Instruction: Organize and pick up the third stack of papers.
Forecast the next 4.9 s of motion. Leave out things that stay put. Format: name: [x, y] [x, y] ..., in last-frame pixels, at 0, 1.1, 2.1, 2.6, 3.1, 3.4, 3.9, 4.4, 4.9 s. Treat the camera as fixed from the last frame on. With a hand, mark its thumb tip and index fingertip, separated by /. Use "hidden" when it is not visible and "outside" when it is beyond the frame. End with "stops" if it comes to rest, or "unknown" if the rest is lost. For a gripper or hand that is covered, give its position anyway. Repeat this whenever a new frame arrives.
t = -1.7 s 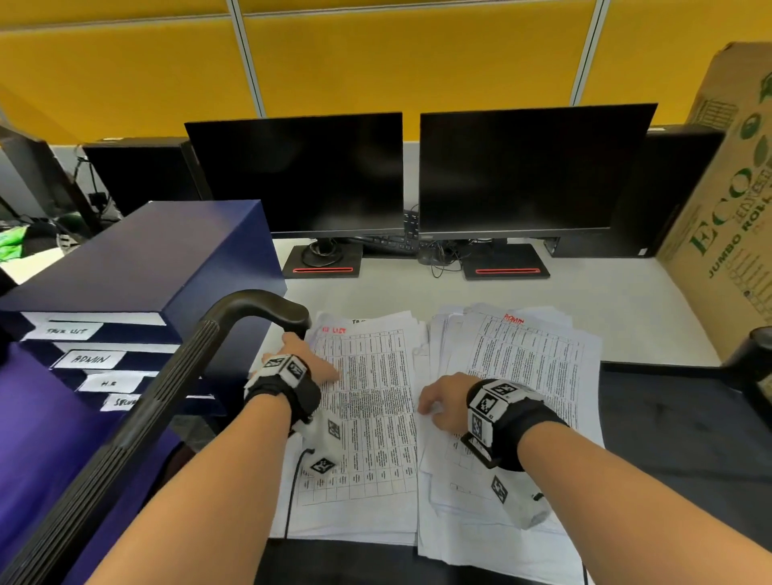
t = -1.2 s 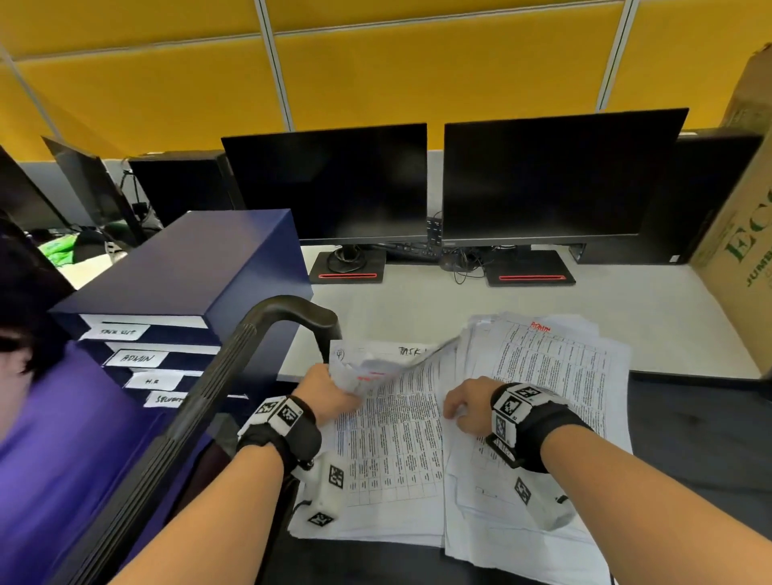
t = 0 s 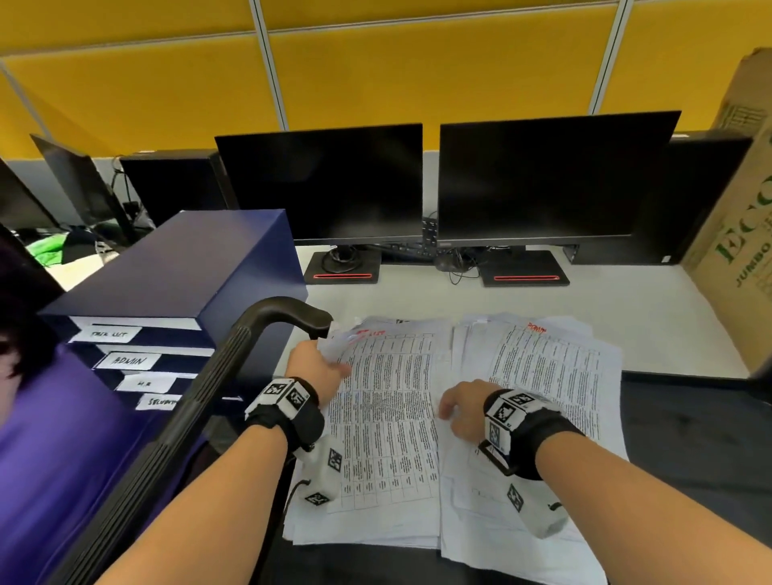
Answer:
stack of printed papers headed "Task List": [376, 428] [333, 457] [368, 528] [374, 553] [371, 523] [374, 518] [374, 513] [372, 502] [373, 497]
left hand: [346, 369]/[341, 361] [266, 385]/[242, 388] [286, 451]/[204, 395] [252, 449]/[227, 432] [236, 429]/[207, 417] [277, 456]/[199, 428] [256, 454]/[183, 430] [221, 448]/[227, 431] [231, 446]/[238, 416]
right hand: [459, 421]/[441, 412] [412, 383]/[408, 341] [437, 405]/[425, 292] [441, 369]/[436, 357] [441, 367]/[448, 336] [440, 427]/[459, 339] [435, 406]/[425, 361] stops

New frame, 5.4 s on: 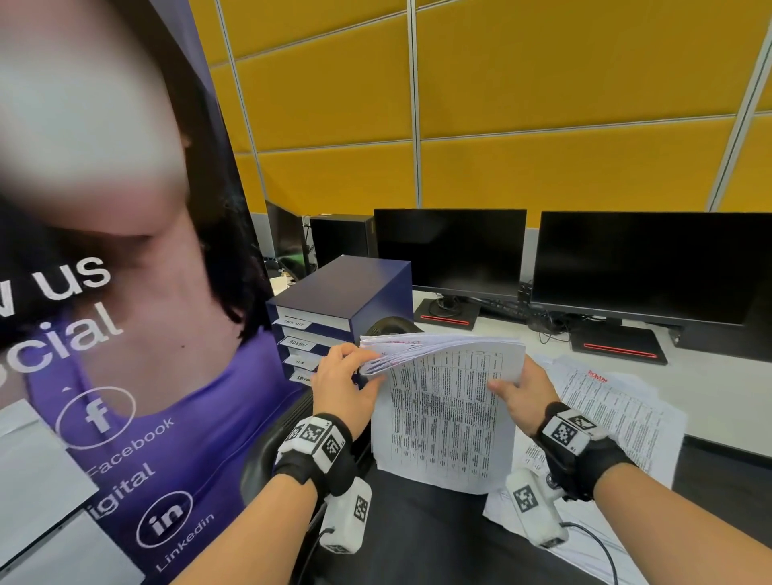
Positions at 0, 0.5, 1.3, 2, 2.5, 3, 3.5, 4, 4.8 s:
stack of printed papers headed "Task List": [444, 413] [445, 412] [444, 412] [444, 411] [445, 411] [444, 405] [444, 393] [453, 375] [443, 417]
left hand: [382, 376]/[382, 358] [386, 380]/[389, 347] [371, 363]/[381, 360] [372, 365]/[385, 353] [371, 371]/[375, 354] [346, 348]/[343, 345] [318, 343]/[329, 345] [337, 345]/[352, 346] [368, 334]/[352, 320]
right hand: [492, 383]/[486, 358] [492, 382]/[488, 359] [492, 380]/[489, 357] [490, 377]/[489, 354] [497, 375]/[493, 356] [503, 379]/[497, 358] [525, 366]/[527, 344] [551, 329]/[549, 311] [506, 365]/[504, 343]

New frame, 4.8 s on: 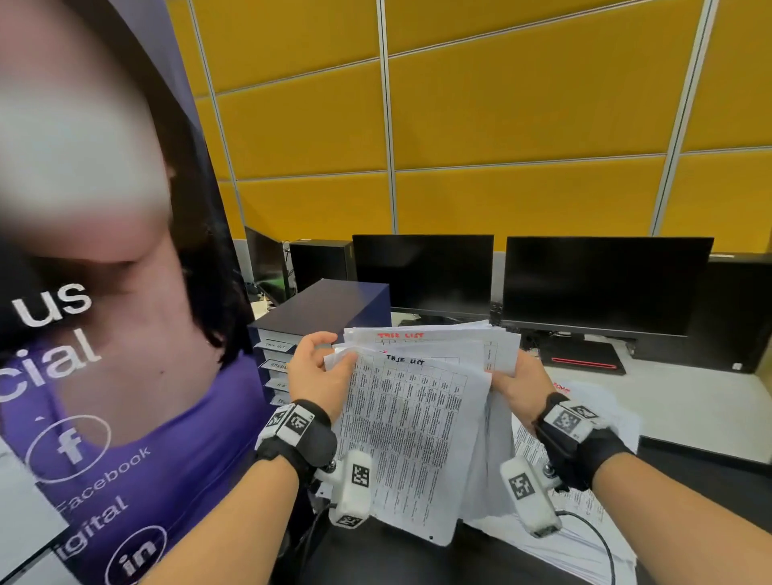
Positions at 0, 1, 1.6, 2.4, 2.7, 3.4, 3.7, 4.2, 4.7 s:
stack of printed papers headed "Task List": [422, 425] [414, 417] [419, 422] [417, 411] [415, 417] [417, 427] [419, 394] [433, 411] [431, 424]
left hand: [352, 350]/[337, 337] [352, 365]/[347, 365] [375, 364]/[357, 338] [377, 361]/[357, 344] [372, 368]/[352, 359] [368, 375]/[360, 373] [375, 361]/[365, 361] [385, 377]/[367, 364] [385, 380]/[371, 374]
right hand: [477, 374]/[475, 355] [479, 413]/[467, 367] [456, 389]/[464, 356] [462, 366]/[451, 330] [465, 367]/[458, 340] [461, 379]/[466, 362] [458, 366]/[456, 351] [474, 391]/[476, 359] [476, 398]/[479, 371]

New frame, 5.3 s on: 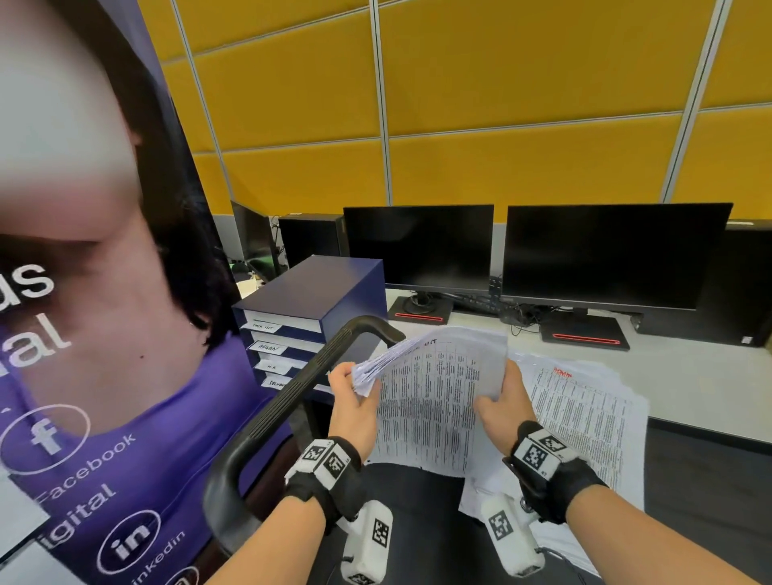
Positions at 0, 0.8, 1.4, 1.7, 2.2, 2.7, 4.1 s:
left hand: [374, 376]/[363, 366] [374, 359]/[369, 341] [386, 352]/[362, 309] [377, 333]/[371, 338] [381, 341]/[367, 336] [380, 347]/[373, 340] [380, 370]/[372, 357]
right hand: [480, 397]/[481, 360] [479, 383]/[475, 354] [478, 384]/[472, 354] [482, 376]/[476, 345] [480, 369]/[491, 324] [487, 358]/[491, 332] [490, 391]/[486, 364]

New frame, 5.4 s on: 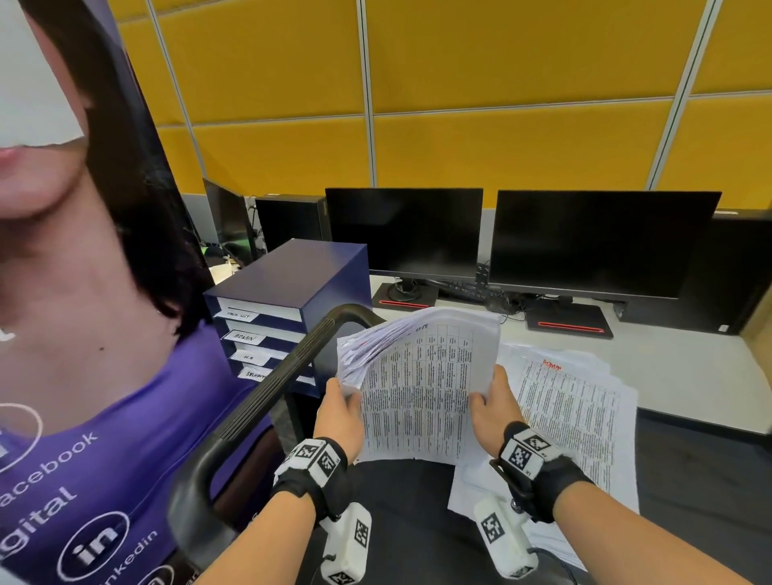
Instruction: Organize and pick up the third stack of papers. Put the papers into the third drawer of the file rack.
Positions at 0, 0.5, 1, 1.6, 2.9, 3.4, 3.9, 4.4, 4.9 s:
stack of printed papers headed "Task List": [419, 385] [417, 386] [416, 395] [402, 356] [146, 357] [174, 374] [198, 393] [205, 400] [202, 403]
left hand: [355, 392]/[353, 390] [358, 395]/[347, 389] [352, 408]/[348, 403] [330, 372]/[332, 366] [77, 349]/[79, 337] [117, 362]/[128, 347] [156, 378]/[171, 359] [170, 386]/[186, 366] [170, 388]/[187, 368]
right hand: [476, 391]/[476, 369] [478, 393]/[472, 369] [475, 404]/[472, 376] [468, 362]/[461, 341] [200, 341]/[214, 340] [231, 358]/[230, 363] [249, 385]/[245, 389] [249, 391]/[247, 395] [240, 391]/[241, 397]

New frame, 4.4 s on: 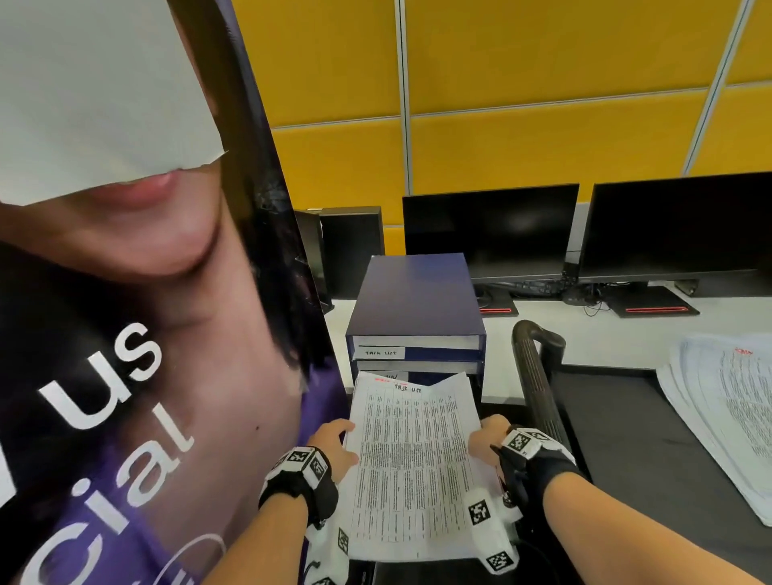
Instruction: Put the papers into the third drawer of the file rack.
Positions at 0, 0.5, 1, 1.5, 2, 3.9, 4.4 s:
stack of printed papers headed "Task List": [411, 464] [407, 469] [407, 461] [414, 424] [414, 406] [407, 387] [579, 262]
left hand: [354, 457]/[353, 426] [352, 459]/[351, 428] [350, 452]/[349, 420] [354, 421]/[353, 391] [359, 394]/[355, 375] [350, 377]/[351, 389] [527, 367]/[511, 335]
right hand: [468, 442]/[471, 448] [461, 445]/[462, 452] [460, 434]/[458, 442] [475, 410]/[466, 409] [474, 402]/[463, 398] [466, 371]/[475, 366] [643, 320]/[628, 306]

